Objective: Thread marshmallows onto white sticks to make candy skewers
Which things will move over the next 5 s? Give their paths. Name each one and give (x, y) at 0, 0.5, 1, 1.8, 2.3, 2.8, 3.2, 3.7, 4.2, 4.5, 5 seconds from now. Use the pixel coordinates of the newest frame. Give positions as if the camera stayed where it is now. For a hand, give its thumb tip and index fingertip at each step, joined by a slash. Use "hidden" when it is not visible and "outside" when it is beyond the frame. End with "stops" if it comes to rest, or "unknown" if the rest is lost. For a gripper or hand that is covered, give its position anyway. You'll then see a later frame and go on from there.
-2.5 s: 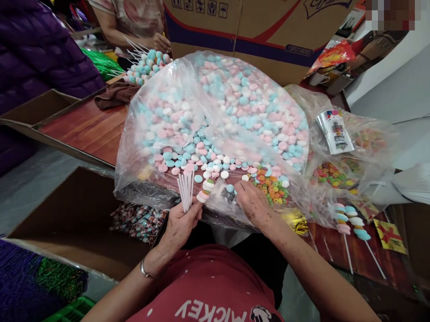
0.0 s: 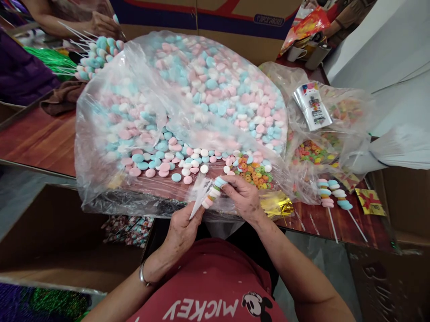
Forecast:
bundle of white sticks: (200, 199) (194, 201) (199, 193) (219, 207) (221, 197) (231, 193) (231, 200) (209, 193) (193, 189) (187, 187) (180, 190)
white candy skewer stick: (211, 197) (212, 196) (222, 183) (270, 202) (346, 208) (339, 205) stops
blue marshmallow: (220, 182) (219, 184) (230, 171) (287, 187) hidden hidden hidden hidden hidden hidden hidden
white candy skewer stick: hidden hidden hidden hidden hidden hidden (243, 193) (231, 193) (215, 183) (209, 182) (202, 186)
left hand: (204, 208)/(201, 221) (207, 207)/(205, 220) (214, 202)/(214, 212) (239, 219)/(232, 216) (236, 208)/(233, 212) (242, 192)/(239, 197) (238, 215)/(231, 233) (229, 206)/(225, 214) (212, 199)/(211, 203) (204, 197)/(206, 197) (201, 200)/(201, 201)
right hand: (222, 186)/(217, 180) (224, 189)/(214, 180) (225, 185)/(232, 160) (281, 206)/(275, 191) (351, 198)/(347, 193) (228, 238)/(239, 211) (244, 206)/(238, 204) (243, 198)/(237, 198) (232, 175)/(230, 172) (230, 183)/(226, 181) (221, 169)/(219, 169)

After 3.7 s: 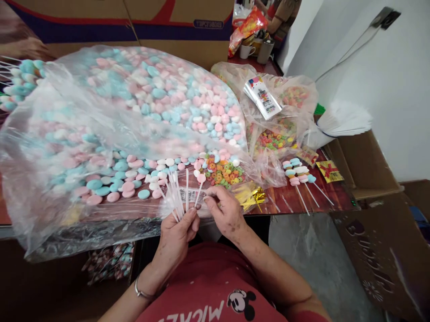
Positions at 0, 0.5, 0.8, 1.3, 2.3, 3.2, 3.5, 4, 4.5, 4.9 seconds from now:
bundle of white sticks: (176, 200) (158, 200) (153, 200) (144, 205) (149, 203) (172, 196) (171, 197) (170, 203) (167, 204) (160, 200)
white candy skewer stick: (199, 194) (181, 189) (176, 189) (168, 195) (173, 191) (185, 194) (183, 193) (182, 197) (185, 193) (179, 192)
pink marshmallow: hidden hidden hidden hidden (192, 176) (192, 175) (188, 178) (186, 185) (179, 205) (177, 196)
left hand: (197, 208)/(197, 216) (178, 206)/(182, 210) (171, 206)/(176, 205) (169, 210)/(172, 210) (168, 210)/(173, 212) (173, 211)/(174, 228) (173, 211)/(174, 226) (175, 215)/(177, 223) (178, 213)/(177, 224) (171, 208)/(175, 215)
right hand: (210, 196)/(205, 198) (202, 176)/(201, 173) (201, 184)/(198, 183) (189, 173)/(189, 173) (193, 175)/(191, 176) (192, 174)/(198, 171) (188, 177)/(190, 172) (191, 188)/(181, 183) (183, 205)/(170, 201) (212, 179)/(209, 180)

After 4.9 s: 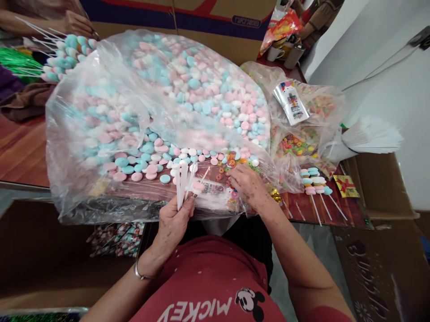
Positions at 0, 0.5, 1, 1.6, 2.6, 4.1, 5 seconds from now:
left hand: (192, 197)/(194, 204) (191, 199)/(192, 206) (193, 198)/(193, 207) (195, 198)/(194, 201) (197, 201)/(194, 207) (194, 201)/(191, 212) (191, 200)/(190, 213)
right hand: (231, 176)/(227, 176) (222, 172)/(220, 173) (221, 177)/(217, 180) (223, 179)/(216, 182) (228, 176)/(224, 176) (305, 163)/(299, 161) (223, 171)/(220, 173)

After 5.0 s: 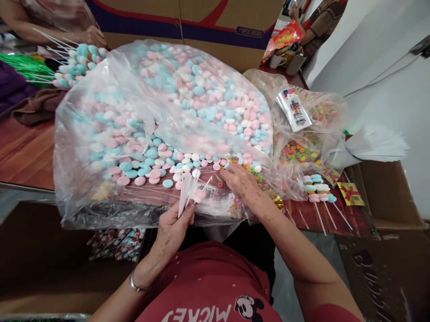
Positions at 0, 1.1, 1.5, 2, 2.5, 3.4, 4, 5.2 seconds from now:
bundle of white sticks: (185, 193) (199, 198) (197, 197) (187, 198) (162, 200) (160, 198) (182, 194) (185, 198)
white candy skewer stick: (202, 191) (209, 196) (208, 195) (201, 195) (182, 192) (180, 191) (194, 191) (198, 195)
pink marshmallow: (200, 194) (206, 199) (206, 198) (197, 201) (179, 198) (177, 197) (190, 197) (195, 201)
orange candy ring: hidden (223, 178) (218, 182) (202, 194) (183, 191) (181, 190) (195, 191) (199, 194)
white and pink marshmallow: hidden hidden hidden hidden hidden (199, 173) (206, 173) (200, 188)
left hand: (192, 207)/(191, 220) (196, 210)/(196, 220) (197, 208)/(197, 219) (192, 210)/(190, 225) (175, 208)/(177, 219) (173, 207)/(175, 218) (182, 208)/(183, 219) (191, 210)/(193, 220)
right hand: (224, 177)/(222, 178) (223, 176)/(226, 176) (220, 182)/(219, 181) (216, 176)/(210, 171) (212, 172)/(207, 171) (200, 174)/(197, 174) (204, 172)/(206, 169) (206, 193)/(192, 186)

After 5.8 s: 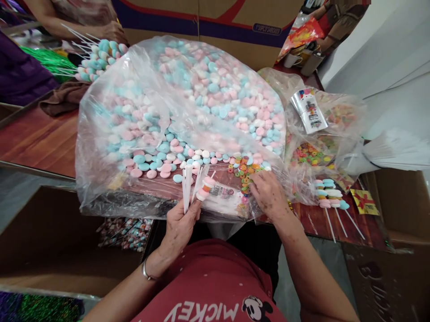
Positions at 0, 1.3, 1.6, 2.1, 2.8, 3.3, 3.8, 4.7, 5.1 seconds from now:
bundle of white sticks: (188, 190) (193, 192) (195, 192) (197, 192) (209, 199) (209, 201) (202, 199) (176, 196) (179, 196)
white candy skewer stick: (205, 190) (207, 192) (209, 193) (210, 192) (217, 197) (218, 199) (212, 201) (193, 193) (195, 194)
pink marshmallow: (202, 195) (203, 197) (205, 198) (206, 198) (213, 203) (214, 204) (209, 204) (190, 199) (191, 200)
orange candy ring: (206, 189) (207, 192) (209, 193) (211, 192) (218, 197) (219, 199) (213, 201) (193, 193) (195, 194)
white and pink marshmallow: (209, 182) (211, 186) (213, 187) (214, 187) (223, 192) (224, 195) (216, 196) (196, 187) (198, 188)
green candy ring: hidden hidden hidden hidden (231, 185) (230, 189) (219, 191) (199, 181) (202, 181)
left hand: (200, 201)/(197, 214) (199, 204)/(196, 218) (200, 205)/(198, 218) (201, 206)/(199, 219) (207, 209)/(203, 224) (208, 210)/(202, 225) (205, 209)/(201, 224) (186, 204)/(186, 217) (188, 205)/(186, 220)
right hand: (251, 181)/(246, 181) (231, 192)/(228, 195) (230, 195)/(227, 196) (231, 194)/(226, 194) (232, 188)/(229, 181) (231, 190)/(225, 185) (223, 199)/(210, 190) (213, 174)/(212, 175) (227, 166)/(224, 164)

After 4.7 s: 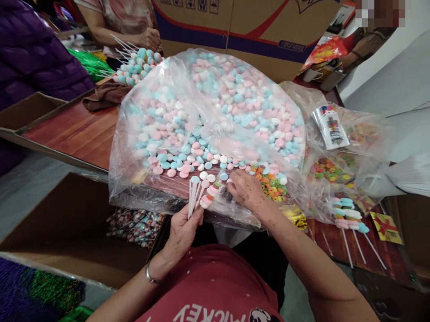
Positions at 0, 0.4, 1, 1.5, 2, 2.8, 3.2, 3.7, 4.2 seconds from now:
bundle of white sticks: (193, 198) (196, 198) (194, 198) (193, 198) (198, 198) (206, 198) (205, 203) (205, 202) (203, 195)
white candy skewer stick: (209, 197) (211, 198) (209, 197) (209, 197) (212, 198) (216, 199) (218, 201) (219, 201) (225, 194)
pink marshmallow: (206, 202) (207, 203) (205, 202) (205, 202) (207, 203) (212, 204) (214, 207) (216, 206) (221, 201)
orange candy ring: (209, 197) (211, 198) (209, 197) (209, 197) (212, 198) (216, 199) (217, 201) (218, 202) (224, 196)
white and pink marshmallow: (212, 191) (214, 192) (213, 192) (213, 191) (215, 192) (220, 194) (220, 196) (221, 197) (227, 191)
green candy ring: (216, 185) (218, 186) (217, 185) (217, 185) (219, 186) (224, 189) (223, 190) (226, 189) (229, 187)
blue marshmallow: (223, 176) (223, 176) (224, 176) (225, 178) (228, 177) (230, 181) (228, 185) (225, 190) (232, 181)
left hand: (203, 207)/(200, 220) (204, 208)/(200, 222) (202, 208)/(198, 222) (202, 208)/(198, 221) (203, 208)/(200, 222) (208, 209)/(203, 224) (210, 211)/(207, 225) (216, 212)/(212, 223) (218, 204)/(215, 218)
right hand: (229, 180)/(228, 181) (244, 174)/(241, 171) (226, 174)/(222, 178) (226, 178)/(224, 182) (227, 180)/(228, 179) (230, 184)/(228, 182) (233, 188)/(225, 185) (230, 195)/(219, 189) (236, 192)/(242, 166)

